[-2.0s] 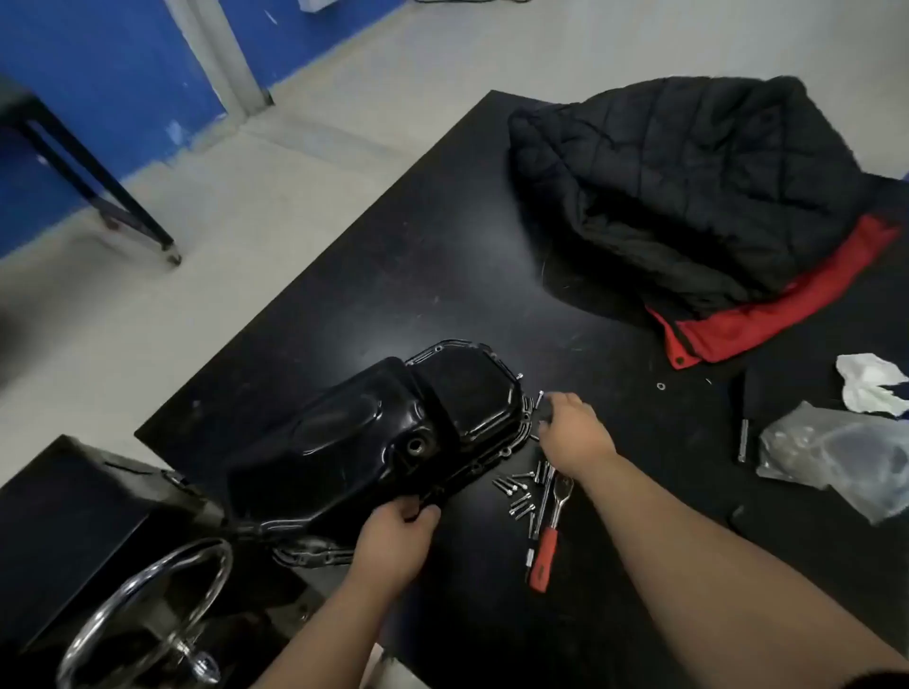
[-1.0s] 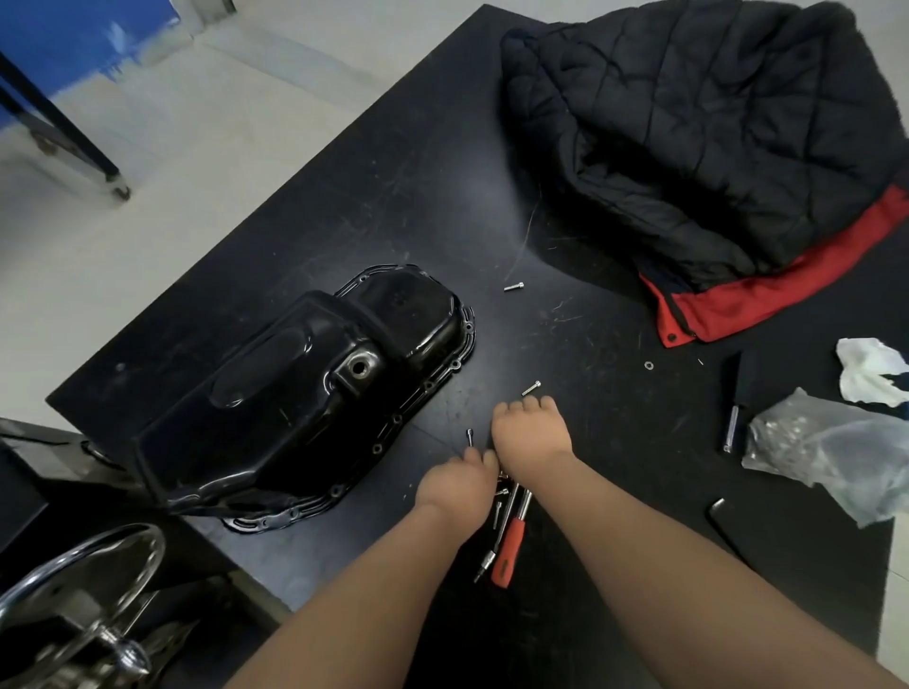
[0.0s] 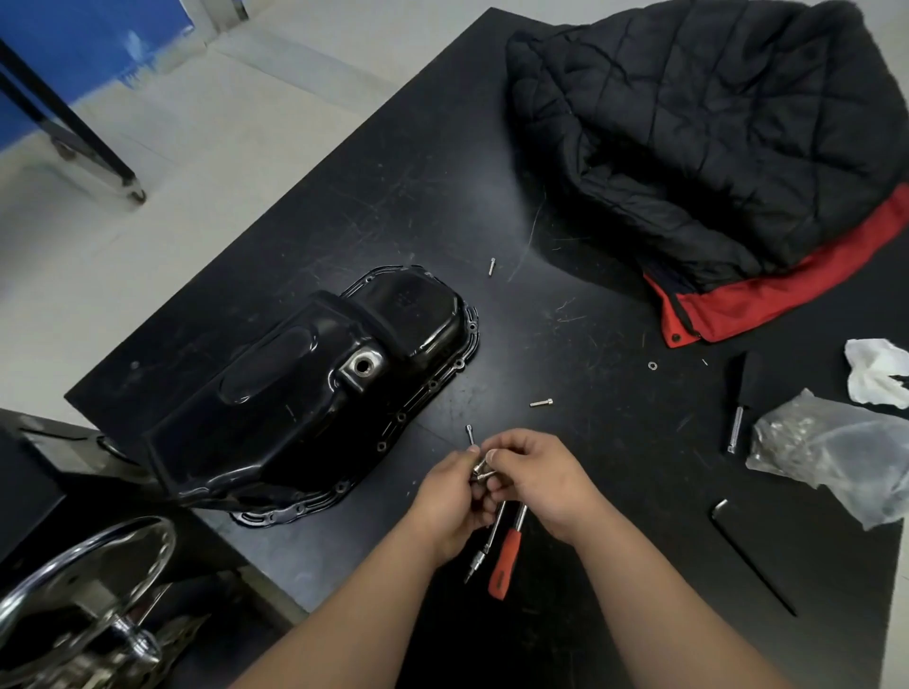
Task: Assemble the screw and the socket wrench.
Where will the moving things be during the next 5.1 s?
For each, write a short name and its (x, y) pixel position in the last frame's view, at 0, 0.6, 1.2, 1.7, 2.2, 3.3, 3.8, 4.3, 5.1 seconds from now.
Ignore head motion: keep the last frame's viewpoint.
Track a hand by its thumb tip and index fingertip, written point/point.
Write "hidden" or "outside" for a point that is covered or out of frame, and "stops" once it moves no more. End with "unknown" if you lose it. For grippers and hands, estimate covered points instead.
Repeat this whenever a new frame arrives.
bunch of silver screws: (480, 472) (471, 498) hidden hidden (452, 472) hidden (450, 507) (465, 474) (476, 441)
silver screw: (541, 402) (541, 402) (541, 402) (541, 402) (541, 402) (541, 402) (541, 402) (541, 402) (581, 362)
silver screw: hidden (498, 406) (498, 406) (498, 406) (498, 406) (498, 406) (498, 406) (528, 381) (564, 353)
left hand: (476, 447)/(497, 462) (474, 464)/(498, 477) (481, 506)/(455, 496) (445, 458)/(443, 472) (446, 433)/(466, 447) (436, 535)/(419, 571) (451, 487)/(451, 500) (471, 429)/(482, 446) (519, 404)/(530, 420)
right hand: (488, 458)/(475, 459) (479, 491)/(470, 492) (491, 461)/(489, 439) (477, 488)/(463, 467) (477, 443)/(469, 445) (484, 481)/(486, 466) (487, 468)/(488, 466) (516, 411)/(508, 404) (553, 378)/(555, 382)

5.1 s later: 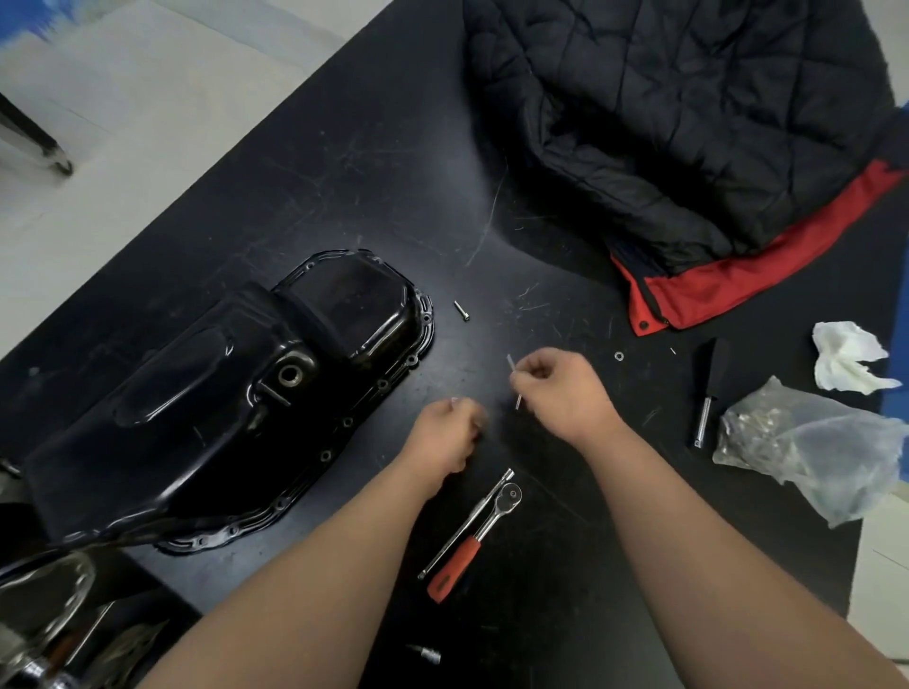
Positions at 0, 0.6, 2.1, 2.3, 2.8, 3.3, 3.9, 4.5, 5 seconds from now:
chrome extension bar: (466, 524) (466, 524) (469, 506) (491, 548) (494, 571) (507, 584) (509, 565) (522, 513) (457, 501)
small bit socket: (426, 654) (426, 654) hidden hidden hidden hidden (427, 507) (434, 545) (378, 601)
bunch of silver screws: (427, 453) (435, 427) hidden hidden hidden hidden hidden (418, 545) (357, 589)
left hand: (476, 406)/(487, 423) (427, 376)/(454, 412) (424, 634)/(438, 589) (433, 625)/(443, 603) (400, 686)/(381, 640) (382, 547)/(369, 533) (410, 484)/(450, 446) (433, 554)/(425, 533) (387, 599)/(370, 605)
right hand: (512, 377)/(513, 381) (467, 322)/(472, 317) (463, 515)/(461, 546) (489, 551)/(482, 578) (488, 578)/(476, 597) (497, 591)/(487, 606) (499, 567)/(488, 580) (504, 513)/(495, 527) (435, 516)/(430, 531)

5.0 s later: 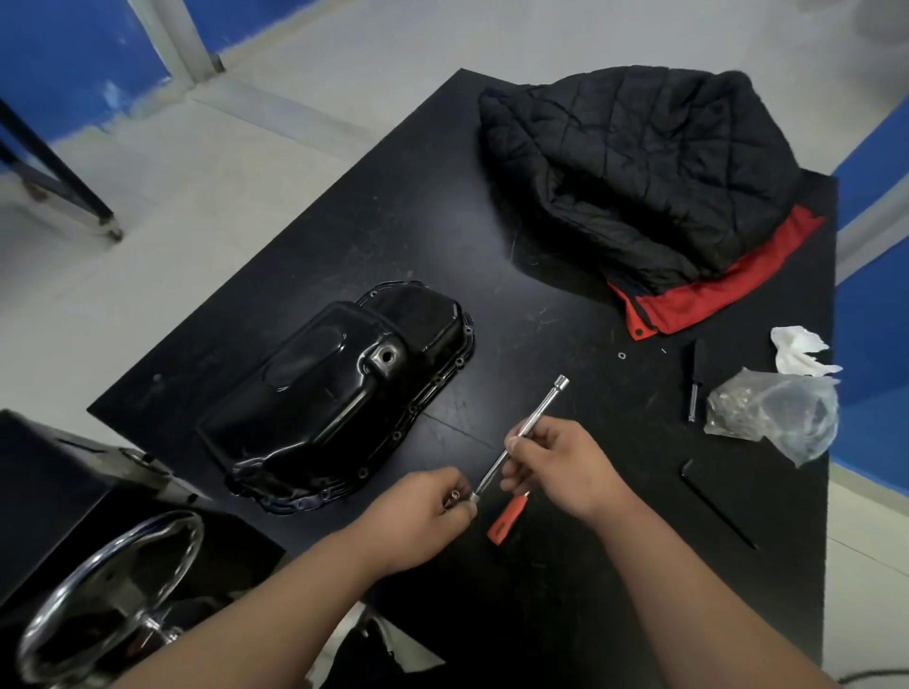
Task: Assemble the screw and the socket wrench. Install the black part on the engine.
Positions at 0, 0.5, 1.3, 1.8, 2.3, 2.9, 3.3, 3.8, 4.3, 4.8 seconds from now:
black oil pan: (337, 396) (337, 396) (337, 396) (337, 396) (337, 396) (337, 396) (337, 396) (337, 396) (328, 397) (256, 393)
red-handled ratchet wrench: (513, 509) (513, 509) (515, 458) (495, 471) (479, 446) (468, 466) (461, 450) (454, 379) (403, 337) (340, 328)
chrome extension bar: (520, 435) (472, 469) (422, 463) (396, 495) (387, 504) (370, 502) (359, 484) (424, 268) (337, 291) (255, 255)
small bit socket: (473, 499) (461, 565) hidden hidden (297, 642) (261, 615) (258, 591) (353, 218) (265, 294) (155, 250)
bunch of silver screws: (453, 497) (455, 522) hidden hidden (325, 570) (306, 549) (293, 516) hidden hidden hidden
left hand: (475, 505)/(464, 507) (478, 525)/(460, 537) (398, 512)/(379, 519) (364, 541)/(345, 545) (358, 579)/(315, 595) (334, 557)/(294, 571) (332, 532)/(301, 561) (148, 428)/(172, 448) (201, 446)/(220, 459) (89, 417)/(116, 421)
right hand: (507, 442)/(505, 451) (465, 472)/(474, 501) (483, 403)/(472, 447) (443, 427)/(457, 467) (429, 406)/(455, 447) (420, 430)/(443, 463) (417, 397)/(435, 439) (471, 302)/(453, 316) (372, 283)/(349, 305) (307, 258)/(328, 275)

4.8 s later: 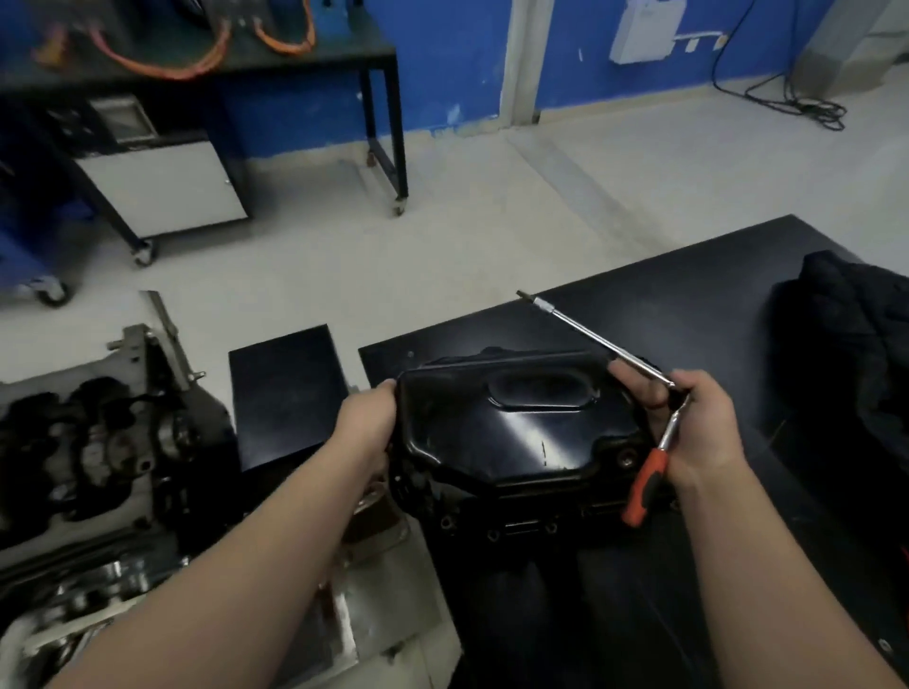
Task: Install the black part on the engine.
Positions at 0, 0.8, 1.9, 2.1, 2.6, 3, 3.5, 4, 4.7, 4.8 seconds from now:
black oil pan: (518, 440) outside outside outside outside outside outside outside outside outside
red-handled ratchet wrench: (659, 456) outside outside outside outside outside outside outside outside outside
chrome extension bar: (611, 347) outside outside outside outside outside outside outside outside outside
small bit socket: (538, 303) outside outside outside outside outside outside outside outside outside
left hand: (402, 382)/(408, 391) outside outside outside outside outside outside outside outside outside
right hand: (661, 376)/(664, 398) outside outside outside outside outside outside outside outside outside

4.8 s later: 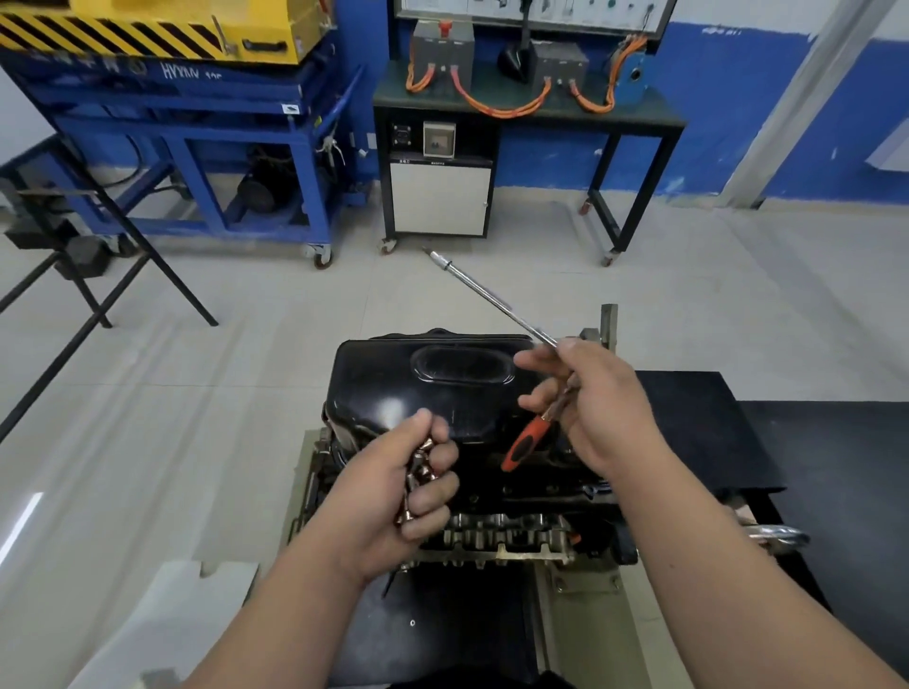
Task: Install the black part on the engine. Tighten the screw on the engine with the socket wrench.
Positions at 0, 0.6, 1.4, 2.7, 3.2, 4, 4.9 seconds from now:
black oil pan: (462, 403) (462, 403) (462, 403) (469, 417) (467, 409) (458, 416) (444, 420)
red-handled ratchet wrench: (544, 419) (695, 352) (704, 400) hidden hidden hidden (839, 395)
chrome extension bar: (500, 305) (619, 311) (655, 353) (589, 365) (582, 344) (584, 345) (758, 411)
small bit socket: (439, 260) (571, 280) (615, 318) (567, 332) (558, 309) (562, 305) (691, 424)
bunch of silver screws: (418, 473) (645, 380) (652, 465) (489, 340) (484, 325) (481, 334) (617, 507)
left hand: (434, 411)/(445, 437) (695, 318)/(649, 387) (652, 401)/(667, 420) (493, 345)/(481, 351) (487, 327)/(470, 339) (485, 336)/(469, 343) (616, 470)/(625, 480)
right hand: (557, 343)/(536, 357) (637, 361)/(636, 354) (651, 403)/(669, 411) (601, 394)/(588, 389) (594, 380)/(582, 375) (595, 385)/(583, 379) (795, 406)/(773, 406)

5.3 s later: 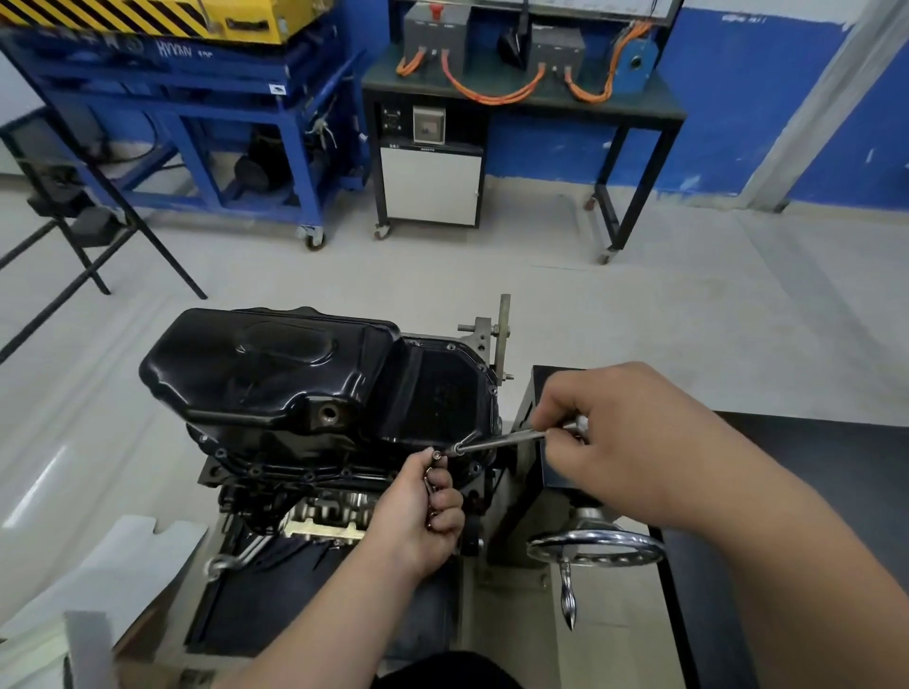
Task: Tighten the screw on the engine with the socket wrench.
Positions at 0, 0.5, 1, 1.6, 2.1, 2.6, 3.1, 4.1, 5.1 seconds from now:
red-handled ratchet wrench: (579, 426) (587, 455) (578, 477) (568, 500) hidden hidden hidden (494, 471) (424, 399)
chrome extension bar: (511, 439) (525, 465) (499, 498) (442, 480) (428, 460) (416, 437) stops
small bit socket: (453, 450) (471, 476) (465, 500) (420, 471) (406, 457) (400, 453) (401, 459) (406, 475) (411, 479)
bunch of silver screws: (430, 492) (440, 508) (444, 538) (435, 524) (432, 522) (425, 519) (416, 514) hidden hidden
left hand: (440, 451)/(441, 460) (446, 466)/(451, 475) (447, 491)/(453, 502) (440, 482)/(440, 494) (437, 483)/(438, 489) (436, 480)/(437, 483) (434, 473)/(435, 477) (408, 449)/(425, 434) (438, 424)/(409, 447)
right hand: (542, 430)/(532, 441) (549, 454)/(542, 461) (518, 486)/(506, 485) (460, 484)/(454, 478) (446, 445)/(439, 446) (425, 423)/(396, 413) (427, 422)/(402, 408) (413, 419)/(420, 415) (415, 400)/(443, 400)

